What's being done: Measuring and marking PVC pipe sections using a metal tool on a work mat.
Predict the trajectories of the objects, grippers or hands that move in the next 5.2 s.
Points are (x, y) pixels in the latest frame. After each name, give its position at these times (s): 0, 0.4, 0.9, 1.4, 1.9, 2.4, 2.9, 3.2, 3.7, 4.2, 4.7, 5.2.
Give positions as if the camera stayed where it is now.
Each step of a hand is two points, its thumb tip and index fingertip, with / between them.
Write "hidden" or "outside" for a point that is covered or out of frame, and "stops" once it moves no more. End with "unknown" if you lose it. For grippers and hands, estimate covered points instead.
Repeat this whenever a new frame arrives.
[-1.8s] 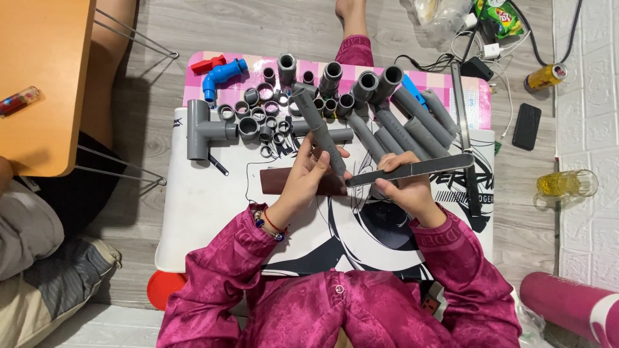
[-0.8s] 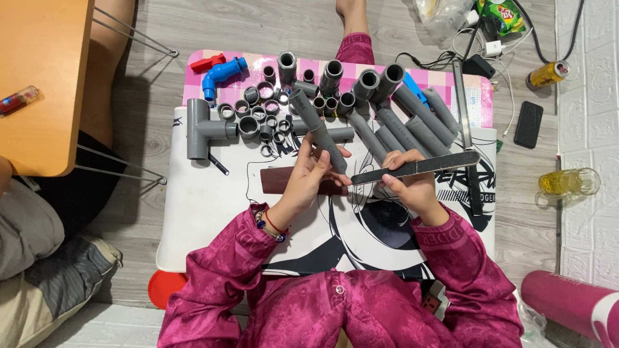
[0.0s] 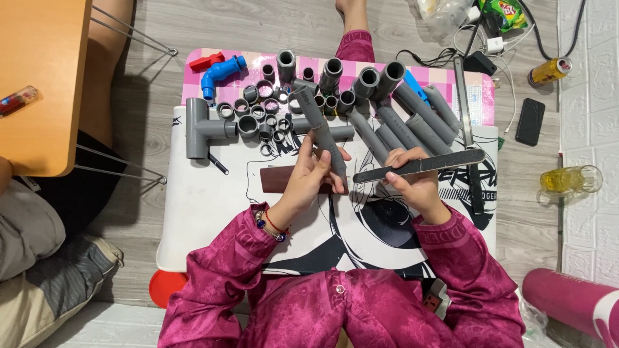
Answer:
grey PVC pipe with pointed end: (322, 132) (338, 141) (333, 142) (333, 141) (341, 152) (342, 150) (343, 152) (349, 155) (347, 153) (339, 153) (348, 157) (328, 140)
long black sanding file: (419, 165) (416, 172) (404, 180) (408, 173) (397, 172) (400, 169) (400, 188) (405, 189) (451, 151) (400, 190) (402, 188) (445, 158)
left hand: (325, 149)/(321, 124) (346, 166)/(339, 138) (348, 164)/(342, 141) (342, 164)/(344, 141) (347, 175)/(353, 155) (350, 171)/(352, 153) (347, 171)/(350, 158) (350, 176)/(354, 162) (349, 176)/(354, 160) (351, 178)/(337, 163) (356, 182)/(341, 168) (334, 156)/(340, 132)
right hand: (386, 172)/(395, 170) (382, 178)/(392, 174) (375, 183)/(383, 178) (386, 186)/(391, 179) (384, 179)/(380, 176) (384, 171)/(383, 169) (374, 203)/(378, 194) (376, 202)/(378, 191) (456, 151)/(449, 148) (368, 196)/(375, 192) (374, 176)/(377, 184) (422, 157)/(429, 153)

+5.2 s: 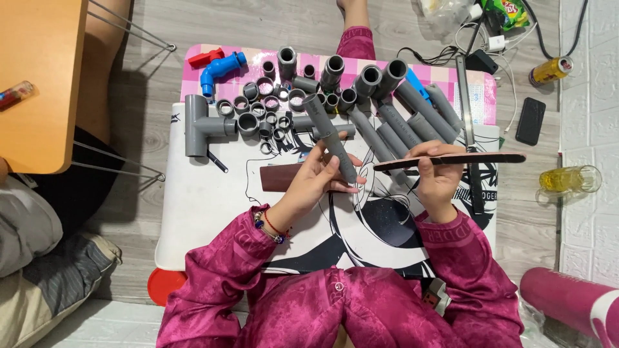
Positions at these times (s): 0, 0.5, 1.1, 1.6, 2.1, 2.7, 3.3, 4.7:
grey PVC pipe with pointed end: (331, 139) (332, 138) (333, 142) (334, 141) (334, 144) (342, 147) (350, 155) (318, 129)
long black sanding file: (450, 159) (436, 165) (413, 170) (401, 174) (415, 171) (384, 217) (385, 214) (387, 207)
left hand: (336, 156)/(343, 131) (337, 158)/(342, 133) (348, 164)/(343, 137) (348, 164)/(343, 139) (350, 168)/(344, 140) (350, 177)/(348, 147) (360, 184)/(357, 151) (332, 154)/(322, 125)
right hand: (426, 158)/(433, 154) (415, 171)/(421, 164) (393, 174)/(406, 166) (389, 177)/(398, 165) (398, 178)/(407, 166) (352, 211)/(379, 208) (356, 200)/(383, 204) (365, 196)/(385, 201)

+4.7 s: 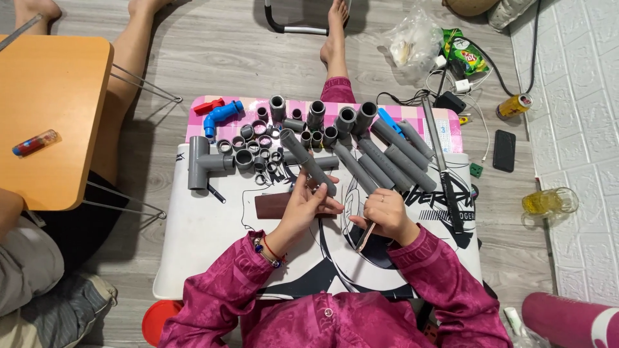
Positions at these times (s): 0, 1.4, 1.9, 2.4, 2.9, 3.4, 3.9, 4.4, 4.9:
long black sanding file: (371, 225) (365, 229) (366, 229) (366, 229) (366, 230) (367, 230) (386, 232) (422, 180) (396, 184)
left hand: (321, 183)/(312, 159) (320, 184)/(318, 161) (319, 182)/(314, 159) (319, 182)/(314, 160) (320, 182)/(314, 160) (320, 182)/(314, 159) (321, 182)/(315, 159) (323, 182)/(316, 158) (331, 191)/(323, 158)

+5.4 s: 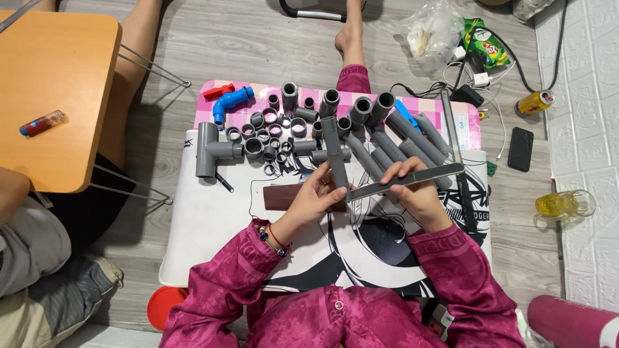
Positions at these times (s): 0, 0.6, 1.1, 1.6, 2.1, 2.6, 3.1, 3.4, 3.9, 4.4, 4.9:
long black sanding file: (405, 181) (401, 180) (407, 179) (401, 182) (390, 188) (399, 182) (397, 186) (394, 187) (393, 188) (426, 172) (419, 175)
left hand: (346, 191)/(339, 154) (346, 191)/(340, 158) (348, 192)/(340, 159) (347, 191)/(340, 158) (350, 192)/(341, 157) (347, 192)/(339, 157) (348, 192)/(339, 157) (348, 192)/(338, 158) (347, 192)/(339, 157) (339, 180)/(333, 152) (338, 178)/(332, 150)
right hand: (389, 189)/(401, 178) (383, 188)/(394, 182) (386, 187)/(397, 181) (384, 188)/(395, 183) (377, 192)/(387, 186) (380, 189)/(389, 182) (380, 191)/(390, 185) (378, 191)/(387, 185) (376, 190)/(387, 185) (419, 165)/(424, 168) (411, 170)/(417, 171)

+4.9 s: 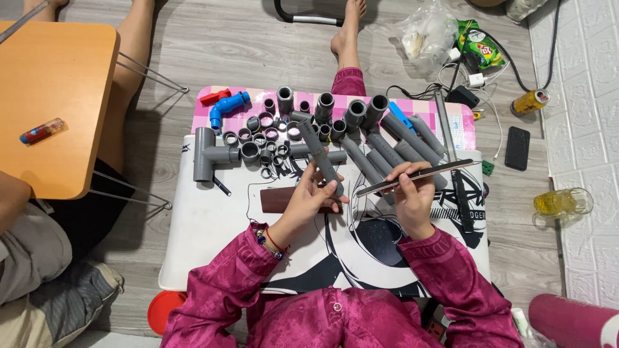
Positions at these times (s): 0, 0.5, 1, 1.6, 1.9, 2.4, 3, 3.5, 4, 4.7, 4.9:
grey PVC pipe with pointed end: (321, 158) (327, 155) (328, 158) (322, 154) (323, 156) (322, 156) (317, 154) (315, 153) (316, 153) (305, 167) (312, 166)
long black sanding file: (415, 176) (407, 179) (396, 186) (445, 164) (425, 173) (423, 174) (419, 176) (417, 176) (414, 177) (393, 199) (392, 189)
left hand: (334, 181)/(328, 153) (331, 180)/(329, 157) (339, 186)/(332, 156) (331, 178)/(325, 153) (331, 176)/(330, 150) (331, 176)/(329, 150) (323, 171)/(326, 151) (323, 170)/(324, 148) (323, 170)/(325, 148) (322, 170)/(326, 164) (323, 173)/(328, 170)
right hand: (406, 171)/(412, 171) (397, 177)/(402, 175) (390, 185)/(391, 181) (450, 156)/(446, 157) (421, 167)/(422, 168) (416, 169)/(419, 168) (412, 171)/(415, 170) (409, 171)/(411, 171) (405, 172)/(407, 172) (374, 202)/(374, 198) (370, 197)/(368, 193)

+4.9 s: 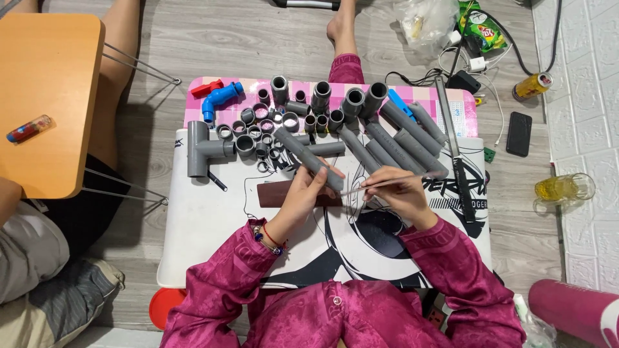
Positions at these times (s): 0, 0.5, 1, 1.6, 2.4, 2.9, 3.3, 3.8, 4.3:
grey PVC pipe with pointed end: (309, 159) (326, 166) (321, 165) (325, 155) (328, 159) (333, 162) (331, 161) (343, 156) (351, 156)
long black sanding file: (391, 182) (383, 208) (439, 178) (395, 188) (405, 181) (410, 176) (396, 187) (431, 169) (418, 171)
left hand: (320, 166)/(325, 163) (351, 199)/(336, 173) (347, 190)/(330, 175) (329, 173)/(340, 160) (338, 181)/(340, 152) (349, 192)/(337, 175) (349, 187)/(335, 174) (338, 179)/(333, 166) (347, 198)/(354, 166)
right hand: (368, 190)/(367, 186) (355, 213)/(359, 209) (412, 173)/(409, 179) (373, 198)/(371, 194) (382, 190)/(382, 187) (379, 186)/(378, 187) (372, 189)/(370, 187) (409, 172)/(402, 173) (405, 171)/(395, 176)

